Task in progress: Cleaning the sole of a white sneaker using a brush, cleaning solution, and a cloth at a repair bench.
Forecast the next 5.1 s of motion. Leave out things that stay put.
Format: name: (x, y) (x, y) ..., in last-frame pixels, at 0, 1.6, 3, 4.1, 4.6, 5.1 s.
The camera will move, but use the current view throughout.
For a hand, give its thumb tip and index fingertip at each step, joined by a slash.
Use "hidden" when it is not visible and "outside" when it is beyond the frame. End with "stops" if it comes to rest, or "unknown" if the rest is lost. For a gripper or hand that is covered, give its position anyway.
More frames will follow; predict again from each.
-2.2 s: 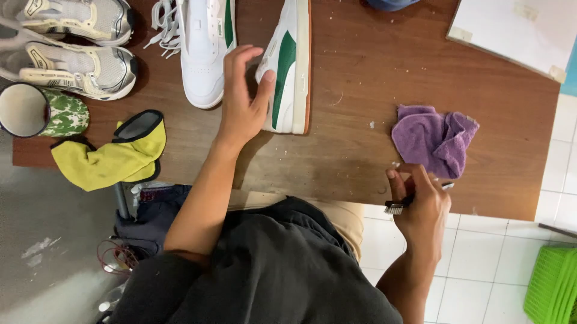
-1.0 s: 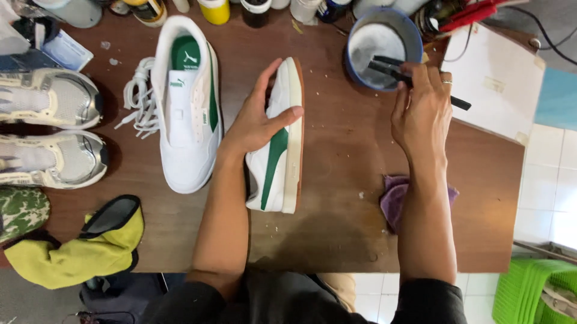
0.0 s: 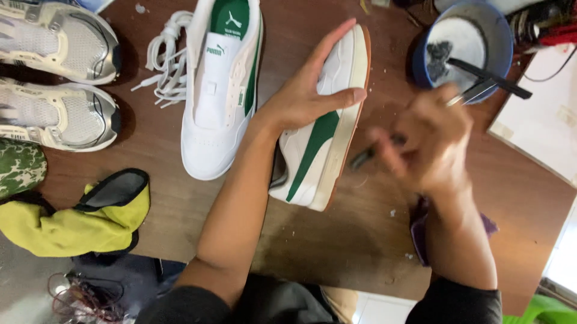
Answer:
white sneaker with green stripe: (325, 121) (342, 133) (342, 136) (346, 133) stops
black toothbrush-style scrubbing brush: (422, 124) (417, 173) (411, 210) (443, 171) (407, 204) (389, 220)
left hand: (363, 94)/(352, 22) (384, 105)/(381, 43) (383, 90)/(364, 39) (383, 93)/(368, 44) (384, 92)/(360, 45) (386, 91)/(363, 52)
right hand: (379, 127)/(399, 140) (378, 166)/(413, 168) (395, 193)/(392, 221) (382, 183)/(387, 184) (362, 200)/(366, 203) (343, 210)/(358, 222)

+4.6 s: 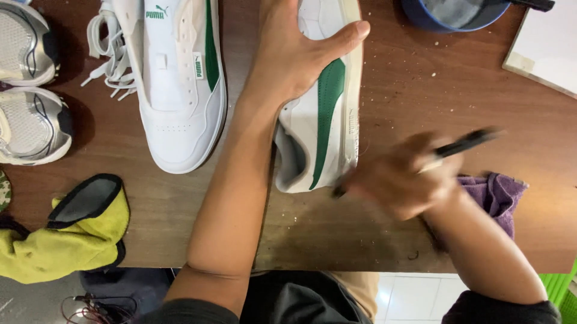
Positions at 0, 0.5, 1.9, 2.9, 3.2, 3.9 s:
black toothbrush-style scrubbing brush: (417, 162) (398, 185) (385, 62) (377, 81) (394, 63) (392, 98)
left hand: (367, 24)/outside (369, 21)/outside (357, 29)/outside stops
right hand: (361, 166)/(367, 170) (341, 182)/(362, 194) (330, 114)/(343, 96) (326, 115)/(345, 127) (344, 110)/(364, 101) (349, 113)/(368, 132)

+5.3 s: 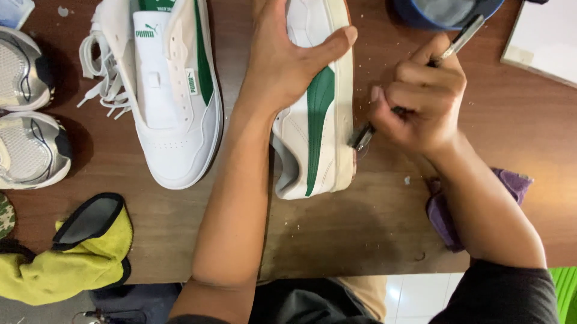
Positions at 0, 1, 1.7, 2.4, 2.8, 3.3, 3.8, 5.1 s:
white sneaker with green stripe: (318, 93) (316, 95) (316, 96) (324, 96) (329, 102) stops
black toothbrush-style scrubbing brush: (417, 83) (391, 71) (410, 121) (404, 138) (435, 130) (411, 150) (417, 156) (468, 144)
left hand: (350, 30)/outside (349, 35)/outside (349, 32)/outside (351, 33)/outside (353, 33)/outside (353, 33)/outside (352, 33)/outside (330, 30)/outside
right hand: (371, 102)/(393, 126) (342, 113)/(356, 118) (369, 114)/(381, 141) (394, 124)/(388, 145) (415, 116)/(411, 145) (398, 130)/(398, 160) (410, 142)/(412, 166) (444, 145)/(459, 148)

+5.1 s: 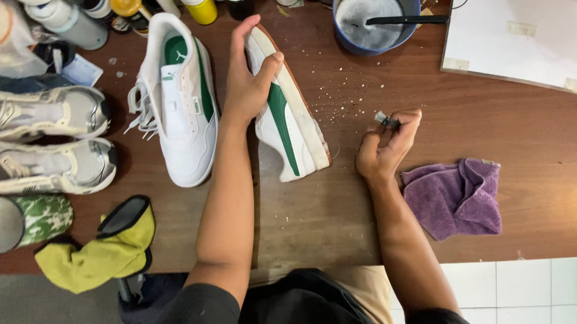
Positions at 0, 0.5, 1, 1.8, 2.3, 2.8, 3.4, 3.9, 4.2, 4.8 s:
white sneaker with green stripe: (281, 103) (289, 119) (285, 154) (285, 154) (285, 154) (285, 154) (285, 154) (281, 116) (277, 111) (272, 110)
black toothbrush-style scrubbing brush: (395, 124) (397, 120) (392, 119) (394, 116) (396, 112) (395, 122) (394, 115) (396, 116) (407, 99) (411, 49)
left hand: (274, 57)/(261, 20) (301, 94)/(292, 60) outside outside unknown
right hand: (380, 129)/(388, 128) (386, 135)/(390, 126) (383, 136)/(387, 127) (381, 132)/(400, 112) (382, 129)/(407, 105) (381, 137)/(388, 124) (381, 129)/(397, 116) (396, 119)/(390, 110) (399, 91)/(399, 81) (385, 45)/(386, 48)

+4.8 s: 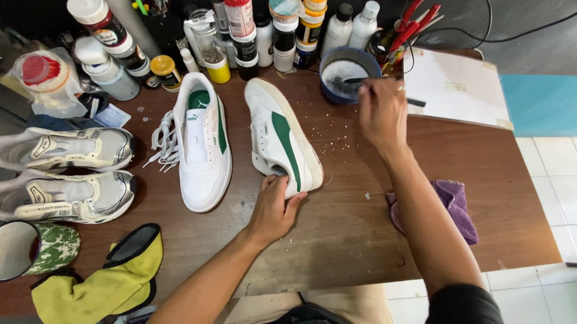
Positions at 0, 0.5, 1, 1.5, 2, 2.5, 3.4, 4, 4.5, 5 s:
white sneaker with green stripe: (282, 137) (285, 134) (286, 131) (285, 130) (289, 132) (290, 133) (294, 140) (297, 143) (300, 142) (302, 146)
black toothbrush-style scrubbing brush: (382, 93) (362, 147) (359, 151) (354, 158) (368, 148) (336, 176) (339, 168) (339, 168) (333, 173) (348, 151)
left hand: (305, 195)/(295, 186) (306, 188)/(298, 182) (306, 187)/(298, 179) (305, 187)/(298, 180) (307, 187)/(299, 180) (296, 183)/(292, 187) (294, 192)/(287, 197) (290, 191)/(281, 201) stops
right hand: (363, 91)/(365, 93) (340, 142)/(353, 159) (338, 147)/(350, 165) (332, 152)/(342, 171) (345, 144)/(353, 161) (326, 169)/(337, 185) (323, 164)/(336, 178) (318, 167)/(333, 182) (314, 171)/(328, 186) (323, 154)/(334, 169)

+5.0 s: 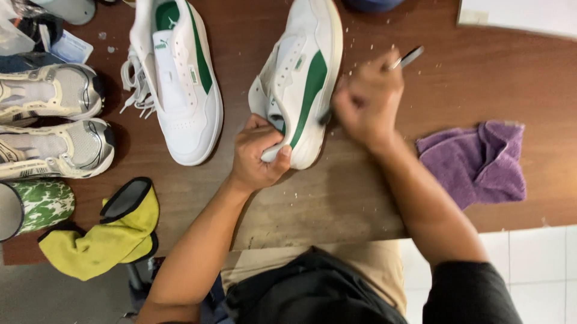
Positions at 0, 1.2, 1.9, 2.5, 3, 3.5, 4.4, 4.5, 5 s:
white sneaker with green stripe: (304, 83) (299, 82) (294, 77) (295, 72) (281, 77) stops
black toothbrush-style scrubbing brush: (371, 86) (364, 111) (347, 122) (364, 119) (401, 90) (362, 121) (385, 95) (370, 103) (388, 96)
left hand: (288, 145)/(278, 156) (284, 147)/(276, 155) (283, 145)/(281, 152) (286, 145)/(285, 149) (292, 155)/(294, 149) (296, 155)/(297, 153) (293, 145)/(291, 159) (292, 147)/(288, 159) (289, 147)/(286, 162)
right hand: (336, 91)/(350, 111) (330, 110)/(346, 131) (331, 113)/(346, 131) (335, 114)/(349, 137) (363, 93)/(377, 117) (340, 120)/(356, 137) (348, 94)/(364, 120) (348, 98)/(361, 118) (359, 98)/(367, 118)

